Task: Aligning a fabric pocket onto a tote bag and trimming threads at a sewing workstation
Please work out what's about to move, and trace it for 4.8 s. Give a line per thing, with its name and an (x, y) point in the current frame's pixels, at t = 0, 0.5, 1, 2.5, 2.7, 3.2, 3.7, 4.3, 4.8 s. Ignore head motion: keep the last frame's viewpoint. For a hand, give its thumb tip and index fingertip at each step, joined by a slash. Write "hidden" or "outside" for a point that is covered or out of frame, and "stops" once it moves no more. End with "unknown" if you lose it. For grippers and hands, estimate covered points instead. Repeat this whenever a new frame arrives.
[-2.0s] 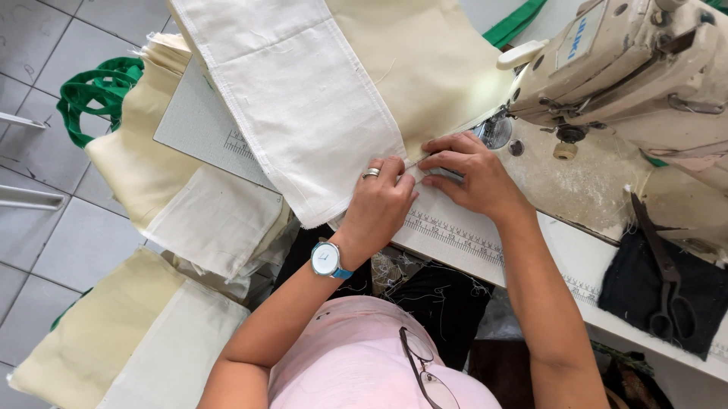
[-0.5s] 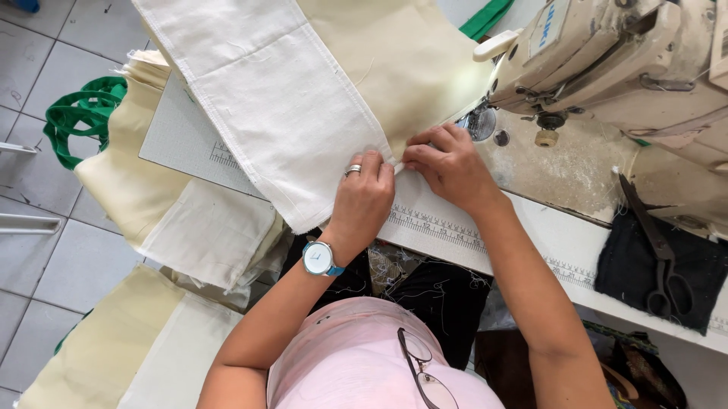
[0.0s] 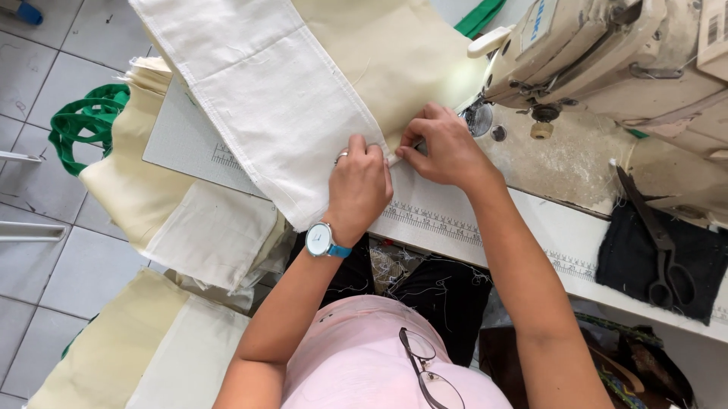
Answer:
cream tote bag with white pocket and green handles: (318, 51) (320, 53) (324, 49) (356, 54) (351, 57) (357, 62) stops
left hand: (382, 164)/(374, 165) (385, 159)/(389, 157) (374, 168)/(389, 163) (464, 138)/(466, 133) (461, 144)/(461, 138) (495, 129)/(469, 111) (506, 155)/(507, 156) (522, 290)/(502, 283) (464, 123)/(468, 124)
right hand: (401, 151)/(410, 147) (402, 148)/(410, 140) (403, 146)/(408, 146) (709, 211)/(694, 212) (695, 215)/(686, 213) (687, 219)/outside (690, 220)/outside (527, 192)/(507, 170) (519, 107)/(514, 110)

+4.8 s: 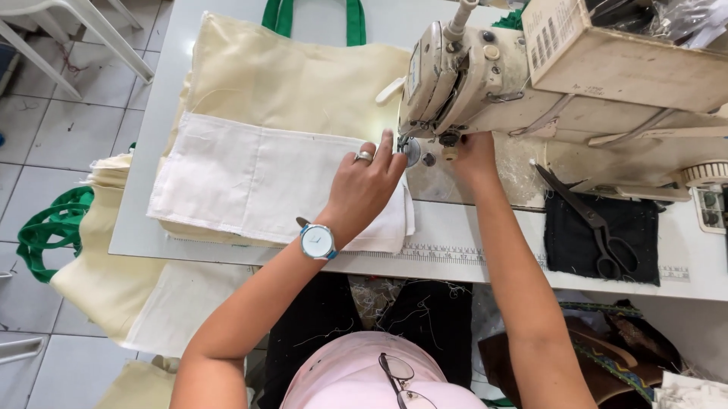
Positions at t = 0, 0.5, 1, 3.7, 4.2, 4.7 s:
cream tote bag with white pocket and green handles: (287, 131) (286, 127) (305, 136) (284, 135) stops
large black scissors: (595, 225) (595, 225) (614, 243) (578, 203) stops
left hand: (388, 162)/(391, 163) (444, 216)/(442, 209) (450, 244)/(445, 246) (392, 148)/(393, 151) (391, 148)/(389, 155) (393, 148)/(393, 150)
right hand: (434, 139)/(432, 141) (460, 224)/(448, 220) (551, 196)/(552, 188) unknown

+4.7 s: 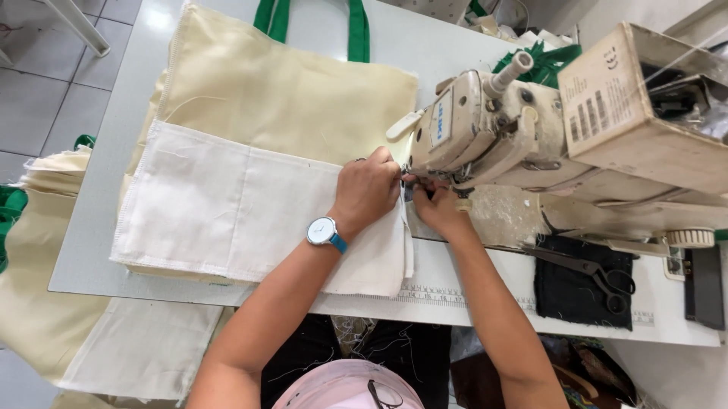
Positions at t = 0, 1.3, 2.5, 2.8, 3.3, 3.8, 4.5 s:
right hand: (413, 188)/(420, 188) (408, 195)/(418, 187) (412, 187)/(418, 178) (411, 186)/(420, 175) (408, 186)/(418, 173) (409, 184)/(421, 175) (421, 182)/(423, 170)

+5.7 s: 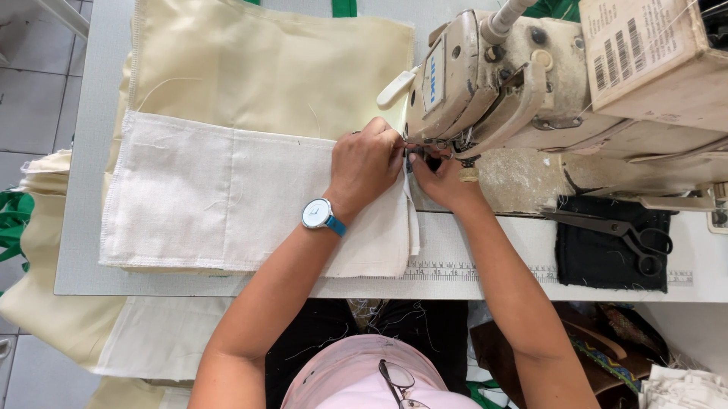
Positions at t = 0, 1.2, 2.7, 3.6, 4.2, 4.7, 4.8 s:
cream tote bag with white pocket and green handles: (262, 132) (260, 132) (270, 134) (278, 138) (278, 138) (282, 134) (279, 130)
large black scissors: (618, 228) (618, 228) (628, 234) (521, 219) (545, 224) (628, 232) (646, 232)
left hand: (397, 148)/(396, 149) (397, 147)/(395, 149) (426, 179)/(427, 185) (437, 196)/(443, 196) (444, 213)/(453, 212) (388, 145)/(389, 149) (389, 143)/(388, 146)
right hand: (426, 152)/(426, 137) (428, 151)/(424, 139) (583, 218)/(587, 205) (463, 204)/(461, 199) (467, 225)/(482, 214) (551, 207)/(548, 198) (577, 191)/(572, 184)

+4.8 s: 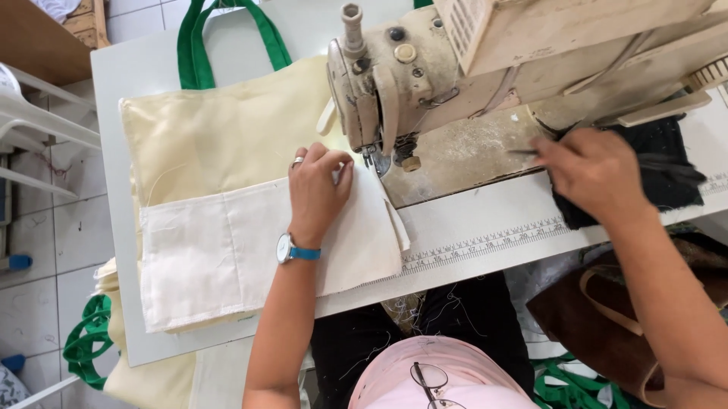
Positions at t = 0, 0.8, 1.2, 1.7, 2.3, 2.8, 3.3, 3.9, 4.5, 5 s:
left hand: (348, 164)/(348, 166) (360, 166)/(357, 165) (360, 164)/(358, 164) (361, 164)/(358, 165) (361, 165)/(359, 165) (360, 166)/(359, 165) (362, 165)/(360, 164) (364, 166)/(360, 164) (387, 204)/(384, 207) (355, 171)/(358, 195)
right hand: (539, 144)/(533, 139) (375, 163)/(380, 145) (376, 166)/(389, 141) (385, 169)/(393, 140) (384, 175)/(389, 143) (389, 174)/(390, 150) (379, 173)/(386, 140) (366, 161)/(384, 161) (392, 187)/(391, 176) (392, 182)/(375, 180)

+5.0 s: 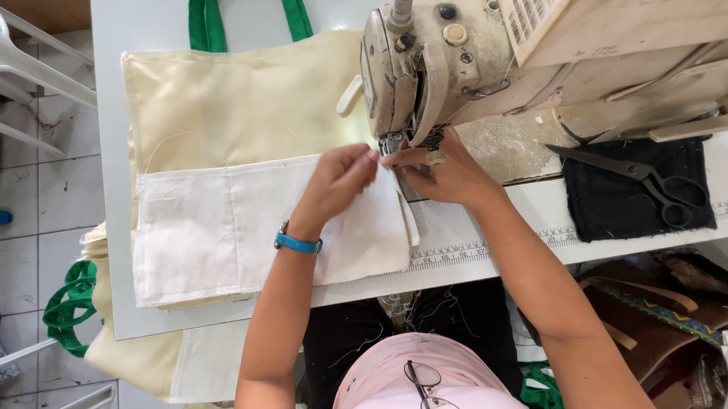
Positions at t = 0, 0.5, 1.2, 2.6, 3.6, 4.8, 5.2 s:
cream tote bag with white pocket and green handles: (262, 165) (260, 163) (263, 164) (255, 166) (256, 168) (245, 182) (262, 184)
large black scissors: (637, 173) (637, 173) (637, 173) (637, 173) (637, 173) (599, 169) (639, 190)
left hand: (374, 152)/(375, 178) (335, 120)/(349, 138) (386, 157)/(341, 105) (385, 172)/(339, 113) (355, 145)/(344, 160) (396, 293)/(419, 247) (408, 295)/(420, 293)
right hand: (408, 168)/(392, 164) (407, 165)/(387, 166) (400, 192)/(391, 189) (636, 155)/(634, 138) (631, 175)/(658, 151) (513, 148)/(524, 147) (571, 151)/(569, 139)

